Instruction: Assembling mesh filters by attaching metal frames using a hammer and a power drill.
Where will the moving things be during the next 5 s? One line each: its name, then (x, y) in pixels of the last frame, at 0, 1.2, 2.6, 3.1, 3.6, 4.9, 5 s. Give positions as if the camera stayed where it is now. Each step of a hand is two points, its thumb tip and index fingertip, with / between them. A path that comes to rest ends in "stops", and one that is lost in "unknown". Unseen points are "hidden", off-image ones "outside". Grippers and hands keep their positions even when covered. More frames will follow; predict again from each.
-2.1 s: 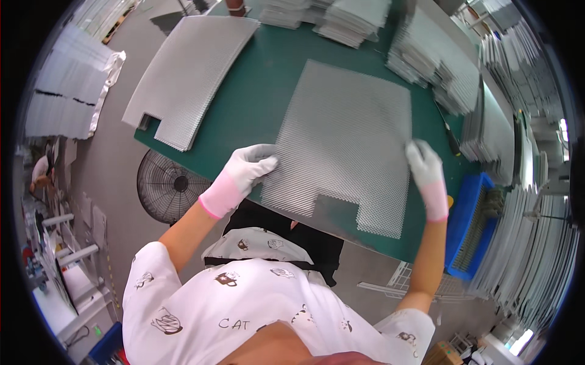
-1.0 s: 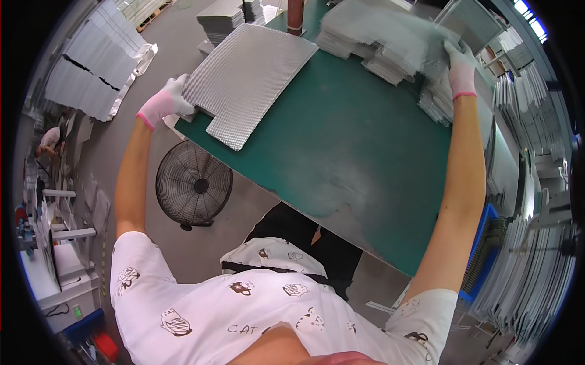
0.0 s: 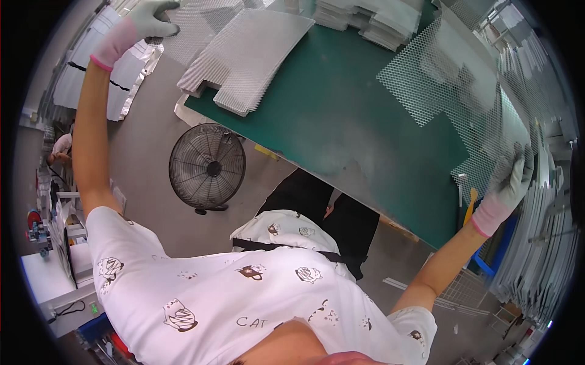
notched metal mesh sheet: (457, 96) (387, 154) hidden hidden hidden hidden hidden
notched metal mesh sheet: (224, 32) (386, 151) (390, 137) (390, 137) (390, 137) hidden hidden
notched metal mesh sheet: hidden hidden (465, 51) (461, 47) (510, 85) (392, 135) (390, 137)
left hand: (169, 33)/(172, 10) (351, 149)/(342, 129) (345, 142)/(370, 137) (346, 143)/(369, 136) (357, 151)/(370, 131) (354, 132)/(349, 112) (352, 130)/(349, 109)
right hand: (519, 160)/(522, 147) (430, 175)/(439, 168) (480, 87)/(489, 92) (478, 85)/(495, 86) (520, 93)/(522, 88) (424, 175)/(432, 169) (422, 175)/(430, 170)

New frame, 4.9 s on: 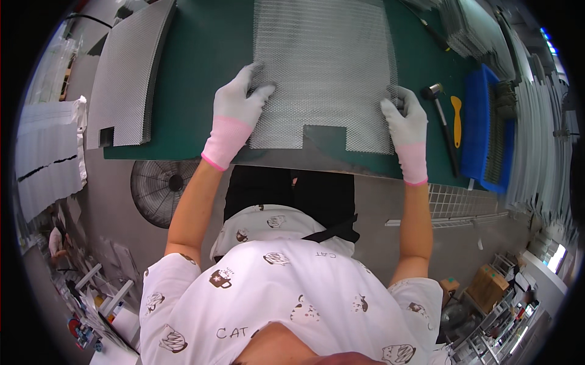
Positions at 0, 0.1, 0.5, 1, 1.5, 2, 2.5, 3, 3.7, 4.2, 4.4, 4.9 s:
notched metal mesh sheet: outside outside outside outside outside outside (322, 65) (323, 70) (320, 69) (325, 71) stops
notched metal mesh sheet: (478, 25) (478, 25) (478, 25) (478, 25) (478, 25) (478, 25) (478, 25) (478, 25) (478, 25) (478, 25) (478, 25) (495, 6)
left hand: (272, 87)/(259, 66) (269, 87)/(257, 64) (273, 89)/(258, 66) (273, 91)/(270, 62) (284, 79)/(285, 77) (282, 83)/(280, 68) (263, 75)/(253, 51) (278, 88)/(254, 55) (275, 94)/(254, 61) (272, 91)/(286, 80) (276, 95)/(289, 85) (290, 80)/(289, 73)

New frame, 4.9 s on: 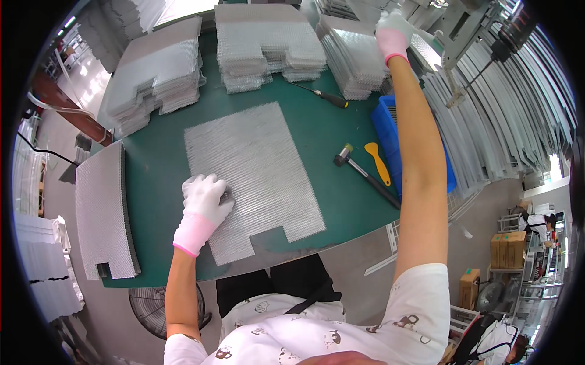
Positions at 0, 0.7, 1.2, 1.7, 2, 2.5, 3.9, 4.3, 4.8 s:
notched metal mesh sheet: (375, 23) (306, 40) (297, 76) (263, 177) (257, 179) (252, 182) (252, 177) stops
left hand: (228, 200)/(225, 195) (241, 109)/(245, 98) (273, 111)/(270, 94) (216, 224)/(208, 204) (223, 231)/(199, 210) (222, 231)/(199, 210) (227, 229)/(233, 212) (253, 268)/(249, 222) (228, 250)/(247, 222)
right hand: (380, 13)/(385, 19) (271, 116)/(261, 96) (296, 160)/(280, 152) (328, 157)/(325, 141) (311, 178)/(319, 155) (305, 183)/(313, 162) (272, 248)/(268, 204) (263, 261)/(258, 213) (415, 112)/(412, 96)

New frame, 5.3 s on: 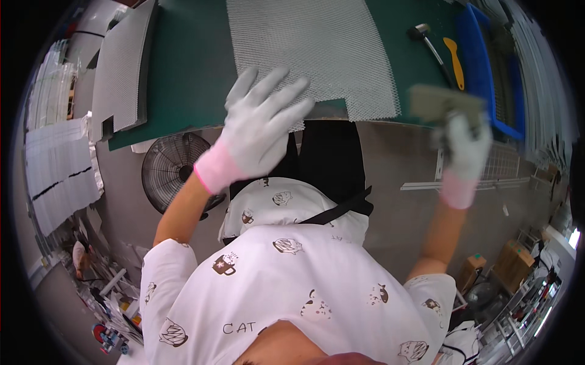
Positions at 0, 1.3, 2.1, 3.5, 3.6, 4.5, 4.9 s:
notched metal mesh sheet: (309, 50) (315, 64) (310, 50) hidden hidden (305, 18) (305, 18)
olive plastic latch: (445, 104) (329, 140) (328, 139) (339, 140) (339, 140) (323, 79) (323, 79)
left hand: (281, 132)/(306, 104) (295, 131)/(301, 133) (347, 110)/(345, 103) unknown
right hand: (460, 109)/(449, 100) (339, 139)/(331, 137) (333, 134)/(329, 131) (349, 140)/(337, 142) (349, 140)/(336, 142) (397, 177)/(399, 162) (439, 172)/(440, 158)

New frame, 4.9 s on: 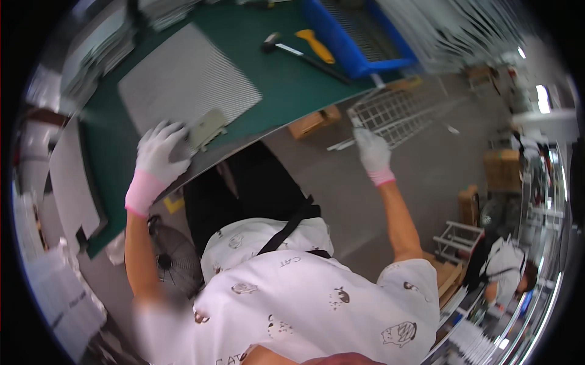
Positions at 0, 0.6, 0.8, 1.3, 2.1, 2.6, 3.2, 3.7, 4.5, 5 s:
notched metal mesh sheet: (187, 87) (187, 87) (187, 87) (187, 87) (187, 87) (187, 87) (173, 86) (168, 88) (160, 89) (160, 94)
olive plastic latch: (207, 129) (207, 129) (207, 129) (207, 129) (207, 129) (207, 129) (188, 116) (184, 121) (176, 127) (173, 132)
bendable metal frame strip: (358, 123) (247, 184) (197, 214) (293, 246) (242, 262) (265, 258) (263, 255) (261, 258) stops
left hand: (181, 159)/(184, 132) (168, 237)/(187, 206) (83, 294)/(82, 282) (125, 152)/(143, 155) (113, 149)/(127, 144) (145, 161)/(146, 152) (137, 150)/(147, 152) (133, 149)/(142, 159) (136, 158)/(136, 156) (130, 155)/(137, 156)
right hand: (361, 143)/(354, 131) (301, 191)/(294, 171) (397, 117)/(381, 109) (301, 3)/outside (271, 30)/(262, 29) (245, 83)/(253, 86) (255, 84)/(259, 77) (252, 90)/(256, 81) (240, 95)/(247, 84) (238, 96)/(242, 87)

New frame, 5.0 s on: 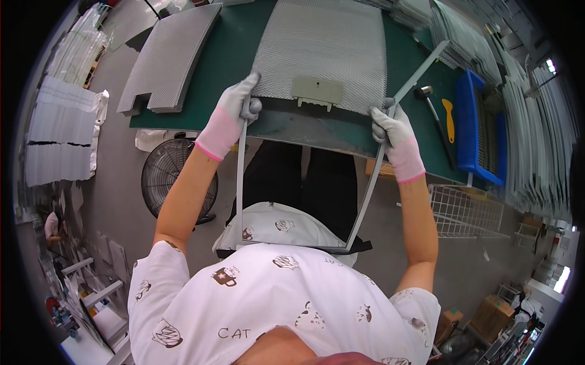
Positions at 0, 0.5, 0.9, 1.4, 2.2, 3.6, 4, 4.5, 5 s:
notched metal mesh sheet: (322, 53) (323, 48) (326, 54) (330, 57) (327, 63) outside outside outside outside
olive plastic latch: (317, 91) (317, 88) (322, 88) (326, 97) (321, 109) (378, 14) (376, 20) (375, 22) (375, 40)
bendable metal frame strip: (293, 246) (295, 242) (294, 241) (303, 243) (301, 243) (351, 85) (355, 93) (366, 88) (363, 87)
left hand: (253, 75)/(255, 82) (263, 77)/(261, 80) (267, 76)/(267, 79) (267, 84)/(270, 81) (273, 82)/(274, 83) outside outside outside outside
right hand: (374, 108)/(379, 102) (382, 94)/(376, 98) (384, 95)/(380, 100) (380, 103)/(372, 95) (370, 104)/(367, 99) (467, 27)/(465, 24) (489, 25)/(480, 27) (483, 26)/(471, 30) (471, 46)/(465, 37)

